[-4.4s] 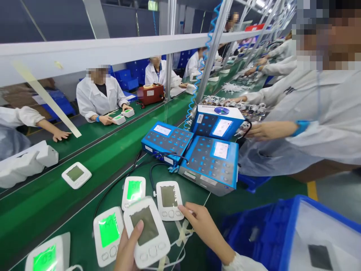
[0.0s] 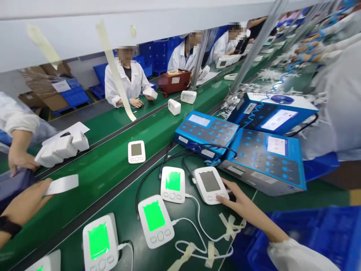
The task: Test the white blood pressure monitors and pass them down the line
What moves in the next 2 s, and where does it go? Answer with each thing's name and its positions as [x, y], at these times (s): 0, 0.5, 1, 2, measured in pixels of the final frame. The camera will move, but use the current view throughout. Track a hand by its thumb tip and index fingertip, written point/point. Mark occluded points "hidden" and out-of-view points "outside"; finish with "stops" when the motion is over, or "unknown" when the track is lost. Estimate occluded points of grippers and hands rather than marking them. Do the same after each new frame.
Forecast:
white blood pressure monitor: hidden [126, 230] [164, 215] [162, 178]
right hand: [216, 193]/[216, 179] [188, 191]/[185, 198] [192, 213]/[194, 227] [188, 197]/[191, 208]

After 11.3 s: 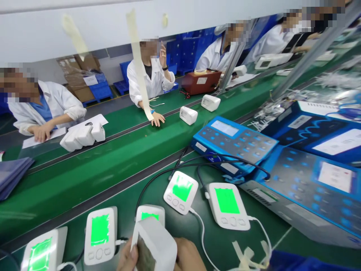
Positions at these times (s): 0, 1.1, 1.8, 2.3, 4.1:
white blood pressure monitor: [151, 217] hidden [143, 229] [144, 232] [129, 172]
white blood pressure monitor: [153, 245] [150, 236] [169, 231] [162, 228] [160, 231]
left hand: [135, 239]/[138, 229] [141, 229]/[139, 212] [139, 213]/[140, 218] [142, 211]/[141, 224] [133, 178]/[127, 158]
right hand: [163, 252]/[170, 262] [165, 257]/outside [169, 244]/[168, 214] [165, 239]/[168, 208] [167, 247]/[168, 212]

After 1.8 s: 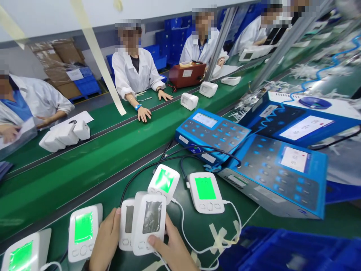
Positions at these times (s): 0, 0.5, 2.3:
white blood pressure monitor: [127, 224] [126, 226] [112, 170]
left hand: [123, 208]/[125, 214] [122, 207]/[122, 219] [117, 176]/[109, 157]

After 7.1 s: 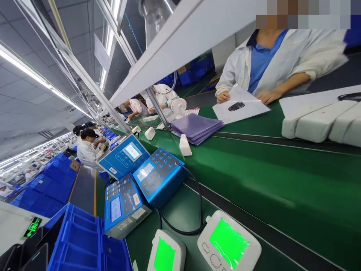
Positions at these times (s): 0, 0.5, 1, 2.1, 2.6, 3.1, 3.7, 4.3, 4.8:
white blood pressure monitor: [185, 145] [185, 145] [185, 145] [185, 145] [185, 145] [250, 161] [296, 177] [162, 248] [173, 236]

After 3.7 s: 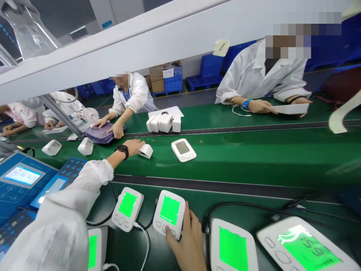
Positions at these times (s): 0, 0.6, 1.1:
white blood pressure monitor: [146, 151] [87, 250] [97, 233]
left hand: [142, 152]/[143, 146] [75, 247]/[79, 230] [85, 228]/[87, 220]
right hand: [173, 223]/[186, 201] [160, 227]/[167, 210] [133, 221]/[131, 229]

